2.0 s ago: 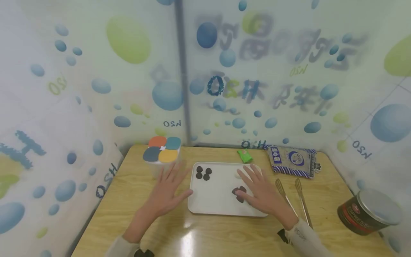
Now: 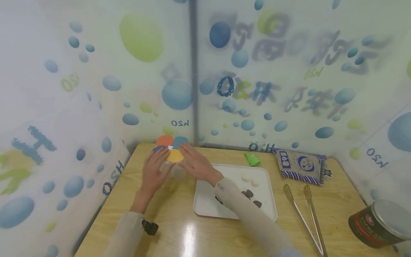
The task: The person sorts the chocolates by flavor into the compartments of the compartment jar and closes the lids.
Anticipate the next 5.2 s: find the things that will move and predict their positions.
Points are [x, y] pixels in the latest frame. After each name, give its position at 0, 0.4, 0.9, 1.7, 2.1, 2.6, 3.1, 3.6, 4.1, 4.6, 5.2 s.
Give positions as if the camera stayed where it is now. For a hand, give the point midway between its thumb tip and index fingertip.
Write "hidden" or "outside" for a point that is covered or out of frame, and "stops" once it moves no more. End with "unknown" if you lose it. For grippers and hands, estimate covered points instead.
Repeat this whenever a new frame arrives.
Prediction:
metal tongs: [308, 216] [308, 216] [308, 216] [308, 216] [308, 216] [308, 216] [308, 216] [308, 216] [307, 214] [300, 206] [293, 196]
left hand: [168, 158] [167, 155] [164, 151] [163, 143] [162, 145] [161, 141] [161, 139] [161, 139] [161, 141] [161, 145] [160, 147]
right hand: [176, 155] [175, 153] [176, 151] [175, 153] [179, 155] [218, 169] [266, 181] [303, 202] [302, 217] [301, 213] [294, 204]

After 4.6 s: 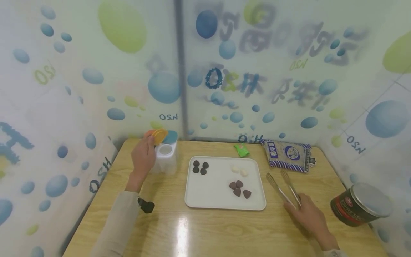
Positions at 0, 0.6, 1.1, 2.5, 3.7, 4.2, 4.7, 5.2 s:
metal tongs: [287, 193] [281, 184] [261, 182] [248, 176] [175, 155] [177, 154] [185, 155] [210, 159]
white chocolate: [244, 173] [244, 173] [244, 173] [243, 170] hidden hidden [170, 170] [170, 170]
right hand: [288, 200] [282, 192] [268, 192] [260, 184] [191, 165] [190, 162] [199, 165] [222, 169]

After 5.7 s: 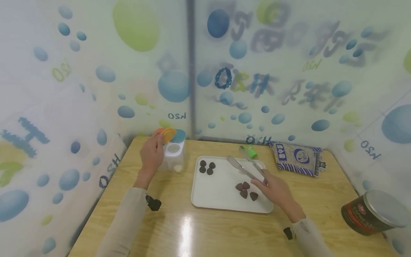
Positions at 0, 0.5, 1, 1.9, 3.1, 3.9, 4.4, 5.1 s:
metal tongs: [249, 166] [259, 178] [258, 181] [240, 167] [191, 154] [230, 164] [262, 176] [294, 197]
white chocolate: [242, 171] [242, 171] [244, 171] [227, 158] hidden hidden hidden hidden
right hand: [253, 177] [262, 185] [261, 189] [244, 175] [200, 164] [236, 172] [267, 183] [298, 204]

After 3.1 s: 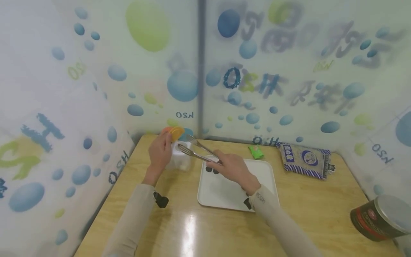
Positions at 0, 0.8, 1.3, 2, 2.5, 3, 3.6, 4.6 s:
metal tongs: [200, 152] [239, 164] [270, 176] [302, 198] [307, 206] [305, 205] [307, 210] [307, 210]
right hand: [207, 163] [243, 172] [274, 183] [305, 206] [310, 214] [309, 217] [295, 188] [185, 139]

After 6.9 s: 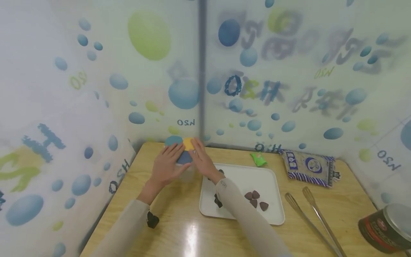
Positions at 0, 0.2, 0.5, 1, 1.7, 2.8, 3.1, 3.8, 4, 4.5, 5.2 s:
metal tongs: [314, 221] [314, 221] [314, 221] [314, 221] [314, 221] [314, 221] [314, 221] [313, 211] [313, 209] [295, 210] [284, 218]
left hand: [184, 155] [183, 156] [179, 148] [171, 147] [173, 143] [171, 149] stops
right hand: [187, 144] [189, 143] [189, 145] [189, 145] [189, 145] [270, 184] [309, 209] [312, 220] [312, 215] [295, 216] [285, 223]

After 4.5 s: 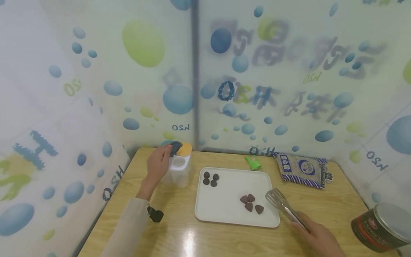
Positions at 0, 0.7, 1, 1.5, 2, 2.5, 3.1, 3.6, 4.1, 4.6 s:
metal tongs: [287, 209] [277, 218] [279, 216] [264, 199] [228, 176] [195, 164] [190, 164] [195, 165] [226, 174] [264, 196]
brown heart-shaped chocolate: [259, 209] [260, 209] [262, 206] [249, 190] [214, 169] [182, 158] [177, 159] [182, 179] stops
right hand: [290, 218] [281, 225] [283, 223] [270, 205] [236, 179] [203, 166] [198, 166] [203, 168] [231, 178] [267, 200]

